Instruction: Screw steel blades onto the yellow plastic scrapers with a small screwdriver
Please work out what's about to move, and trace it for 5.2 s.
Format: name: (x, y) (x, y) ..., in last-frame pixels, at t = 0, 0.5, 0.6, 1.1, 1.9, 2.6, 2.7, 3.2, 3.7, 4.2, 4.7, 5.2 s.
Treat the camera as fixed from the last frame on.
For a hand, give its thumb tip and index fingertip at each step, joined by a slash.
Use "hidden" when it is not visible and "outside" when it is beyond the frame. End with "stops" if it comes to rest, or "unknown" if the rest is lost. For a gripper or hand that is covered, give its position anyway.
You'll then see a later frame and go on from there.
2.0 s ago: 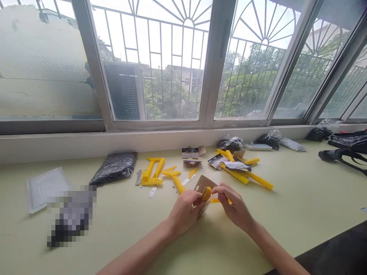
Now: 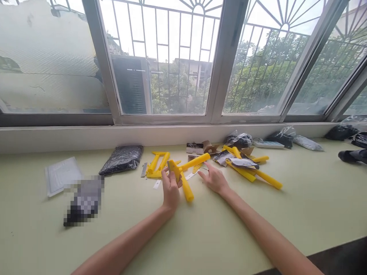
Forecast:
yellow plastic scraper: (185, 167) (190, 168) (187, 167) (193, 168) (169, 159) (191, 176) (192, 178) (182, 166) (192, 178) (191, 177) (190, 177) (188, 172)
yellow plastic scraper: (186, 188) (186, 188) (186, 188) (186, 188) (182, 169) (169, 161) stops
small screwdriver: hidden hidden hidden (225, 169) (220, 171) (216, 172) (228, 169) (208, 175) (199, 182) stops
left hand: (173, 170)/(172, 169) (177, 172)/(176, 171) (175, 171)/(173, 170) (186, 173)/(185, 166) (163, 167)/(158, 163) (182, 178)/(179, 177) (184, 179)/(180, 178) (178, 167)/(173, 165) (191, 186)/(187, 179) (189, 182)/(185, 180) (186, 182)/(185, 178) (184, 180)/(184, 179)
right hand: (200, 172)/(203, 166) (174, 171)/(175, 171) (179, 168)/(180, 169) (228, 173)/(223, 171) (188, 176)/(188, 173) (211, 169)/(207, 170) (228, 170)/(223, 169) (212, 179)/(206, 177) (204, 187)/(198, 184) (203, 190)/(196, 185) (204, 186)/(198, 185) (203, 184)/(202, 191)

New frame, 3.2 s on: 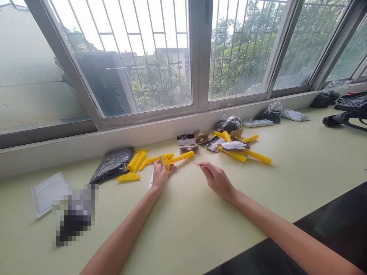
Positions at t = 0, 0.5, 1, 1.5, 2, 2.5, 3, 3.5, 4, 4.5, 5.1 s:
yellow plastic scraper: (174, 160) (184, 171) (182, 170) (182, 170) (180, 166) (179, 166) (179, 166) stops
small screwdriver: (199, 165) (191, 173) (191, 176) (191, 174) (191, 174) (191, 176) (192, 176) (194, 172) (191, 173) (191, 175) (194, 174)
left hand: (170, 163)/(165, 161) (183, 179)/(179, 173) (180, 175)/(178, 174) (178, 176)/(177, 172) (176, 175)/(176, 173) (176, 174)/(176, 173) (177, 175)/(176, 173) (177, 176)/(177, 172) (177, 176)/(177, 173) (179, 177)/(179, 170) (179, 178)/(179, 169)
right hand: (203, 168)/(197, 167) (196, 178)/(189, 176) (195, 180)/(188, 177) (195, 176)/(190, 176) (195, 175)/(195, 182) (189, 180)/(193, 183) (190, 178)/(195, 183) (194, 171)/(195, 176) (194, 174)/(196, 180) (193, 173)/(196, 184) (194, 173)/(194, 180)

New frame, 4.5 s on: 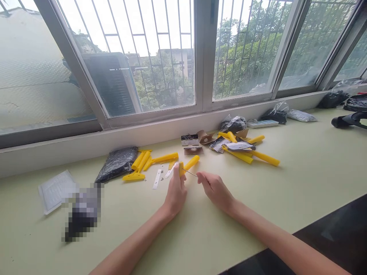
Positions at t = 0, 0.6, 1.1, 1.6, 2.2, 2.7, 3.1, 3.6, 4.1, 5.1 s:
right hand: (199, 174)/(201, 185) (199, 174)/(200, 180) (199, 175)/(202, 183) (201, 174)/(203, 181) (200, 176)/(200, 179) (200, 175)/(198, 176) (202, 174)/(199, 179) (202, 172)/(203, 182) (201, 173)/(200, 177) (200, 174)/(200, 174)

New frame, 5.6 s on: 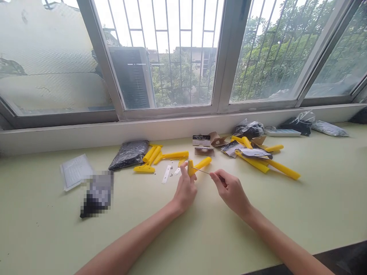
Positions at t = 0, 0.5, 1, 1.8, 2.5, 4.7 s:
small screwdriver: (211, 174) (211, 174) (211, 174) (210, 173) (212, 174) (194, 161)
right hand: (212, 175)/(216, 184) (211, 175)/(213, 180) (211, 175)/(214, 181) (211, 175)/(210, 175) (214, 174)/(214, 179) (196, 159)/(195, 156)

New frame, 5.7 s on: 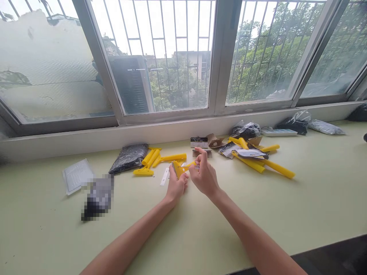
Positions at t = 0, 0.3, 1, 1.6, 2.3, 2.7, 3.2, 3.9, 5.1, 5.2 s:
small screwdriver: (191, 165) (191, 165) (192, 163) (209, 154) (201, 179) (198, 180) stops
right hand: (192, 164)/(195, 150) (193, 159)/(193, 158) (193, 159)/(192, 161) (208, 153)/(207, 157) (204, 178)/(201, 181) (199, 180)/(197, 182) (201, 177)/(198, 181) (198, 182)/(198, 186) (199, 179)/(206, 191) (199, 180)/(203, 189)

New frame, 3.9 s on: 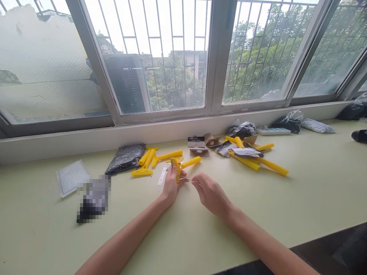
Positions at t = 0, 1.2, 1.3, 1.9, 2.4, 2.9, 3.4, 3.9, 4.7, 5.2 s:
right hand: (196, 181)/(196, 185) (197, 178)/(204, 190) (196, 179)/(201, 188) (197, 179)/(200, 186) (197, 179)/(200, 186) (197, 180)/(202, 189) (197, 179)/(200, 188) (196, 179)/(202, 189) (195, 181)/(198, 186) (195, 181)/(197, 186)

